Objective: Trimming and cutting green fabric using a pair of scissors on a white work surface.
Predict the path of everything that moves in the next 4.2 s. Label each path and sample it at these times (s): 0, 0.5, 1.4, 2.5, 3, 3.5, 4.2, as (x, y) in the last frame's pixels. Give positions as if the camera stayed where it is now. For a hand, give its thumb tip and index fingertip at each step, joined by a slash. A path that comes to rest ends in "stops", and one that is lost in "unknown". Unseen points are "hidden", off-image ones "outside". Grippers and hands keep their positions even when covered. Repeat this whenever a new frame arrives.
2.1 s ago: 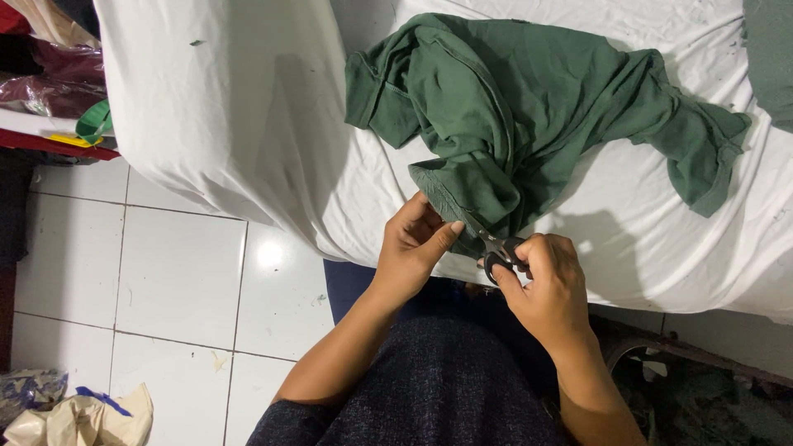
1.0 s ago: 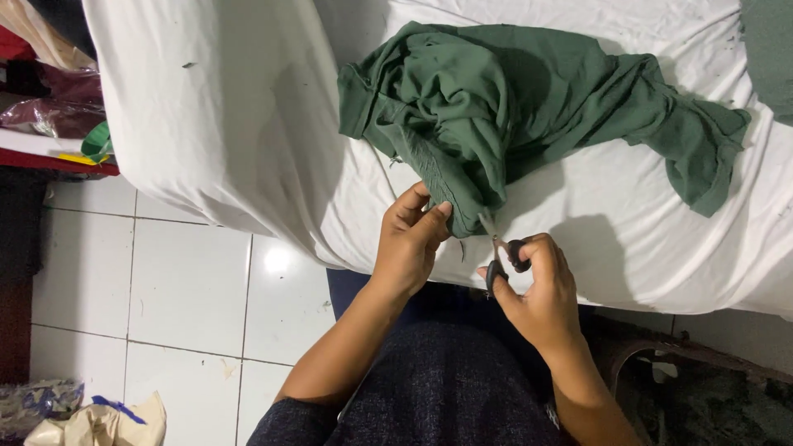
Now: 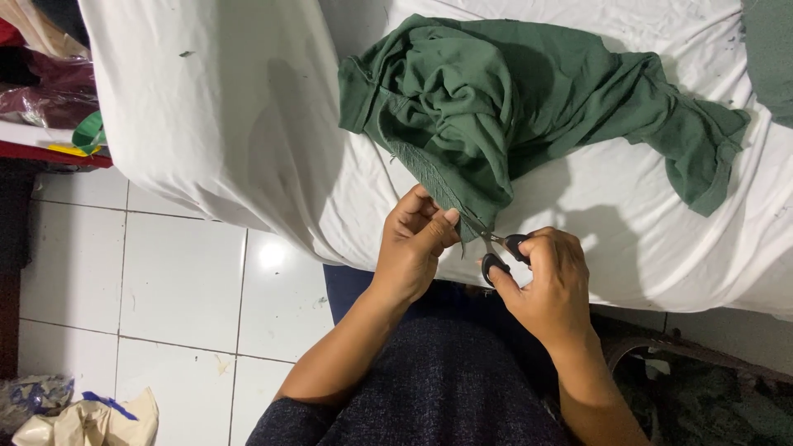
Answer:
left hand: (449, 213)/(448, 196) (447, 217)/(445, 198) (447, 224)/(446, 207) (449, 227)/(444, 206) (464, 239)/(436, 181) (452, 214)/(443, 178) (456, 220)/(441, 179)

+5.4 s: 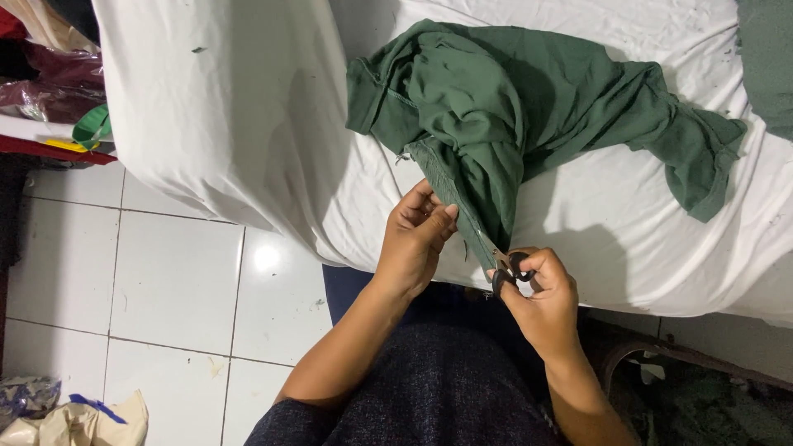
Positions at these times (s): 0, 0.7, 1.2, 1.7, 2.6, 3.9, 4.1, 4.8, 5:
black-handled scissors: (503, 261) (514, 255) (510, 258) (506, 257) (510, 258) (483, 238) stops
left hand: (450, 211)/(445, 182) (462, 221)/(445, 175) (461, 229)/(430, 171) (464, 230)/(430, 168) (459, 231)/(423, 171) (446, 211)/(447, 206) stops
right hand: (488, 271)/(518, 272) (492, 269)/(516, 270) (507, 278)/(536, 272) (500, 279)/(531, 267) (510, 281)/(535, 272) (479, 260)/(510, 249) (472, 256)/(508, 248) (470, 255)/(506, 246) (478, 252)/(509, 247)

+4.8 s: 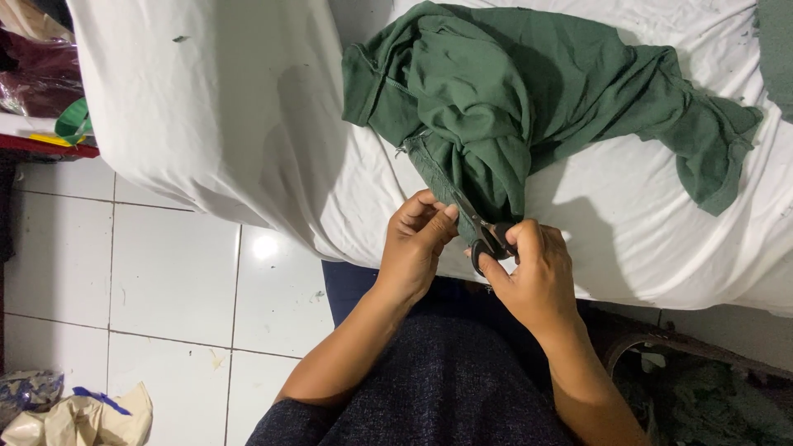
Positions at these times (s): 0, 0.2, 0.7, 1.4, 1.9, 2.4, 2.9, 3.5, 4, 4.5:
black-handled scissors: (484, 230) (487, 232) (505, 227) (495, 248) (491, 253) (492, 249) (489, 245) (491, 243) (492, 243) (499, 243)
left hand: (450, 210)/(452, 205) (451, 209)/(451, 206) (446, 198)/(452, 200) (450, 197)/(442, 168) (451, 210)/(449, 185) (447, 212)/(447, 184) (453, 215)/(448, 184) (451, 214)/(448, 187) (447, 193)/(445, 186) (452, 204)/(447, 196)
right hand: (472, 253)/(510, 245) (480, 250)/(512, 245) (488, 244)/(524, 246) (478, 261)/(509, 261) (480, 269)/(508, 266) (494, 272)/(521, 261) (485, 266)/(518, 254) (489, 264)/(518, 256) (493, 268)/(521, 256) (500, 267)/(527, 251)

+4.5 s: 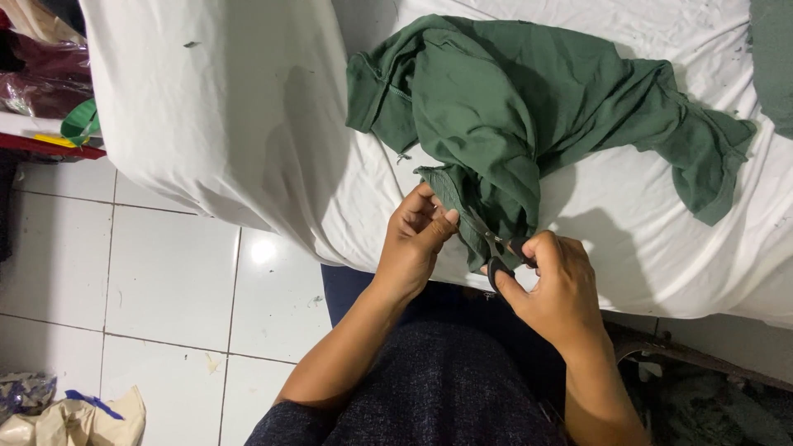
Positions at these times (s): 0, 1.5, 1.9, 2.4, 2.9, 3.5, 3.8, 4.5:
left hand: (455, 209)/(450, 201) (445, 199)/(442, 179) (449, 214)/(444, 181) (452, 216)/(444, 183) (453, 215)/(443, 182) (462, 223)/(452, 185) (460, 223)/(453, 189) (440, 189)/(438, 189)
right hand: (500, 272)/(528, 257) (494, 273)/(520, 261) (486, 273)/(517, 264) (481, 272)/(514, 263) (490, 269)/(514, 263) (482, 268)/(508, 255) stops

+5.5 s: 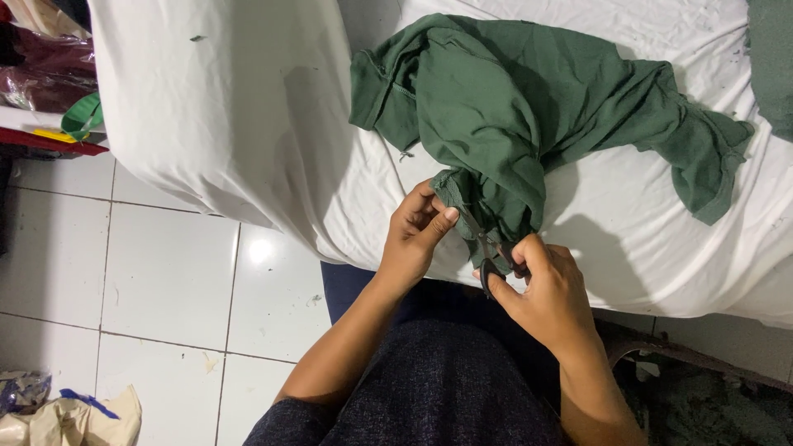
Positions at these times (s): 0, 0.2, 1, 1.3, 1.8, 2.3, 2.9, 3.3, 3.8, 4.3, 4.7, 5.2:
left hand: (455, 211)/(450, 181) (458, 212)/(454, 182) (460, 217)/(454, 185) (459, 216)/(454, 184) (455, 203)/(458, 190) (444, 194)/(454, 194) (437, 173)/(449, 173) (444, 179)/(451, 182) (444, 192)/(449, 193) (444, 190)/(449, 189) (449, 193)/(452, 191) (452, 194)/(454, 189)
right hand: (492, 276)/(516, 267) (489, 274)/(515, 261) (479, 262)/(510, 252) (481, 261)/(510, 252) (487, 261)/(511, 254) (485, 270)/(511, 258) (485, 268)/(511, 255) (486, 265)/(511, 254) (488, 265)/(515, 255) (491, 268)/(518, 255) (488, 266)/(517, 253) (480, 263)/(515, 257)

